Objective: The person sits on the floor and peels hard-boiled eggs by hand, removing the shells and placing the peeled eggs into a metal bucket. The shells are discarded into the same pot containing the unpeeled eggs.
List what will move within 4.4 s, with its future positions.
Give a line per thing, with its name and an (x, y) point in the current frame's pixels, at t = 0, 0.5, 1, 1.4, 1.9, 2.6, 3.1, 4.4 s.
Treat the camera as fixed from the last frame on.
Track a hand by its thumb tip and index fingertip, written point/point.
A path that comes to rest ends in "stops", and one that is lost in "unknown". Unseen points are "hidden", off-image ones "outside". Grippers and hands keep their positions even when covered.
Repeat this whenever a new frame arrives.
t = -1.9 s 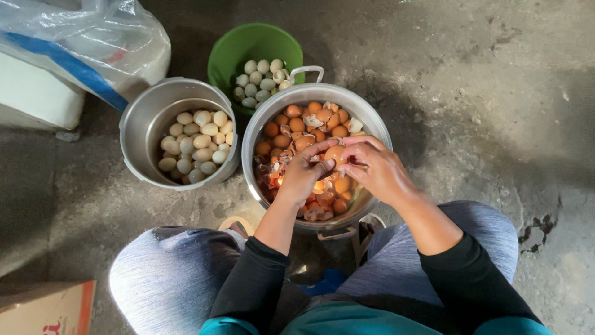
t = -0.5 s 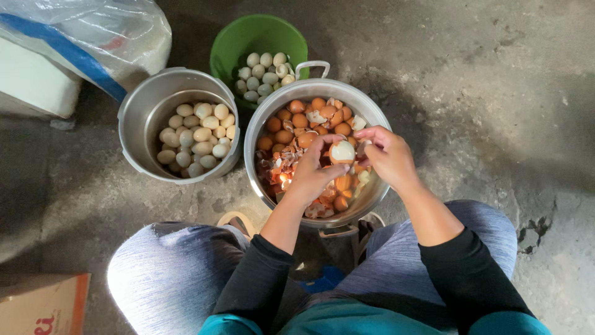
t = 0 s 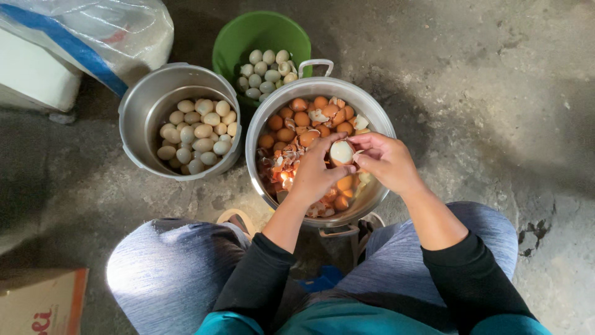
left hand: (354, 170)/(342, 133) (349, 170)/(340, 140) (347, 169)/(343, 136) (351, 171)/(344, 139) (342, 158)/(340, 135) (347, 172)/(343, 142) (343, 173)/(339, 145) (311, 147)/(303, 136)
right hand: (357, 158)/(351, 141) (357, 159)/(351, 137) (363, 150)/(359, 138) (360, 158)/(355, 142) (353, 159)/(350, 137) (361, 160)/(358, 142) (368, 155)/(367, 135) (360, 169)/(365, 157)

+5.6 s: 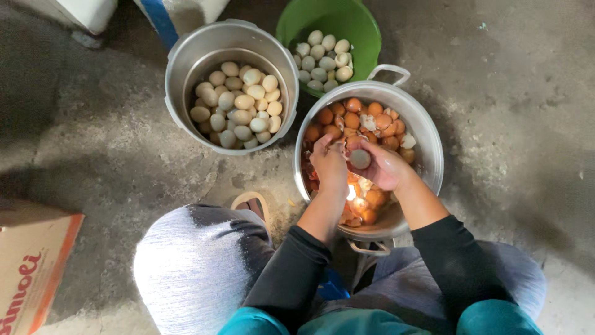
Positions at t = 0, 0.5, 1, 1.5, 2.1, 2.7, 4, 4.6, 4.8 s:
hard-boiled egg: (360, 159) (315, 32) (308, 40) stops
left hand: (340, 146)/(333, 138) (327, 139)/(321, 133) (328, 142)/(322, 135) (321, 138)/(315, 128) (320, 134)/(313, 125) (318, 129)/(311, 120) (323, 127)/(317, 118) (326, 126)/(321, 118) (330, 128)/(325, 116)
right hand: (366, 139)/(355, 146) (364, 42)/(350, 46) (387, 142)/(385, 143) (333, 185)/(329, 163) (363, 199)/(356, 177) (377, 192)/(371, 187) (387, 179)/(384, 177) (348, 214)/(352, 187) (354, 210)/(359, 188)

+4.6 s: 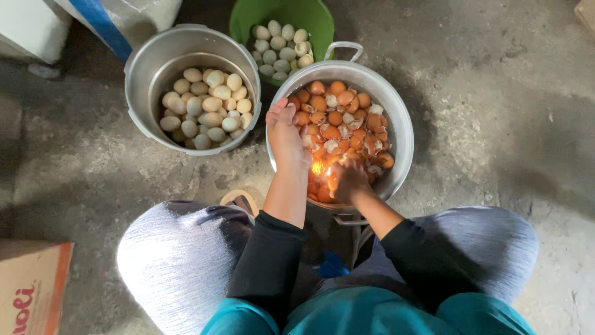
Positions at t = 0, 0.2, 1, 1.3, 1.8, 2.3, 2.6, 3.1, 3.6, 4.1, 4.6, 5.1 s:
left hand: (291, 106)/(286, 100) (295, 107)/(289, 98) (365, 148)/(359, 139) (362, 154)/(355, 144) (372, 155)/(376, 136) (376, 155)/(376, 134) (374, 153)/(373, 135) (372, 150)/(368, 131) (381, 153)/(377, 131) (376, 152)/(376, 130) (373, 149)/(372, 134) (369, 143)/(373, 136)
right hand: (334, 192)/(333, 166) (338, 186)/(340, 165) (341, 181)/(345, 168) (341, 181)/(345, 169) (380, 167)/(386, 139) (388, 163)/(394, 151) (386, 163)/(394, 155) (390, 150)/(400, 147) (384, 159)/(388, 135) (390, 158)/(388, 137) (389, 159)/(385, 135) (395, 156)/(387, 133)

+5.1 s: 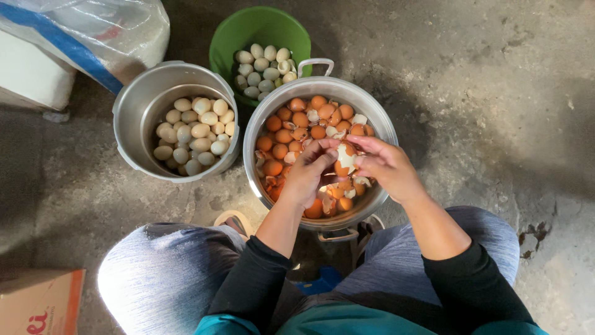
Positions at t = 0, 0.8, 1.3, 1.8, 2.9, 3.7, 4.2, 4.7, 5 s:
hard-boiled egg: (345, 158) (348, 155) (349, 158) (350, 157) (345, 159) (338, 151) (339, 152) (315, 171) (306, 177)
left hand: (333, 151)/(338, 144) (352, 167)/(350, 143) (356, 178)/(350, 145) (357, 177)/(348, 144) (351, 177)/(351, 146) (338, 149)/(342, 142) (333, 148)/(343, 149) (303, 181)/(290, 167) (301, 175)/(291, 164)
right hand: (360, 162)/(351, 140) (358, 162)/(354, 140) (367, 153)/(366, 144) (360, 169)/(359, 145) (354, 171)/(356, 149) (349, 172)/(354, 142) (352, 164)/(352, 153) (334, 177)/(331, 170) (328, 178)/(328, 160)

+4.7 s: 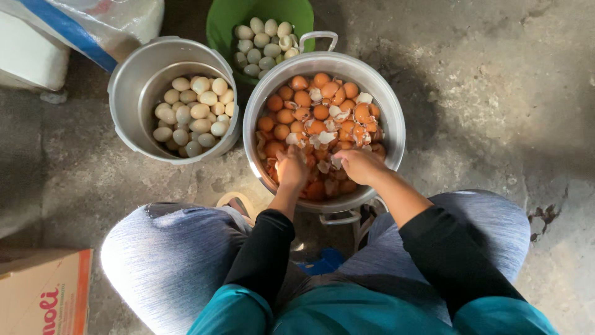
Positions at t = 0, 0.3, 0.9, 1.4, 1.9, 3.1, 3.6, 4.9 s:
hard-boiled egg: (323, 149) (314, 156) (320, 144) (327, 132) (331, 127) (321, 114) (228, 105) (228, 105)
left hand: (309, 160)/(296, 145) (307, 154)/(296, 143) (294, 131)/(290, 122) (293, 121)/(293, 117) (290, 118)/(292, 114) (295, 112)/(304, 106) (258, 111)/(271, 100) (280, 107)/(288, 101)
right hand: (341, 155)/(338, 149) (335, 157)/(335, 138) (316, 152)/(310, 138) (330, 114)/(310, 121) (329, 101)/(313, 118) (331, 112)/(328, 110) (328, 156)/(325, 152) (325, 178)/(329, 178)

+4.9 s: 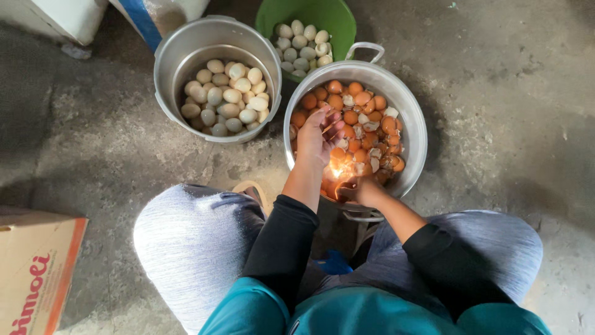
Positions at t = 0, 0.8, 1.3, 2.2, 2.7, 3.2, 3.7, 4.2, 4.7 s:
hard-boiled egg: hidden hidden (365, 158) (393, 145) (388, 146) (384, 143) (389, 149) (384, 145) (384, 149)
left hand: (320, 113)/(327, 108) (325, 116)/(331, 111) (363, 160)/(364, 130) (392, 160)/(397, 126) (396, 162)/(395, 131) (392, 158)/(388, 128) (391, 156)/(391, 131) (389, 148)/(386, 129) (383, 141)/(383, 134)
right hand: (341, 190)/(345, 190) (346, 184)/(353, 172) (363, 158)/(364, 154) (401, 153)/(405, 134) (402, 151)/(403, 139) (397, 152)/(397, 134) (404, 146)/(401, 138) (391, 154)/(391, 130) (402, 146)/(396, 132)

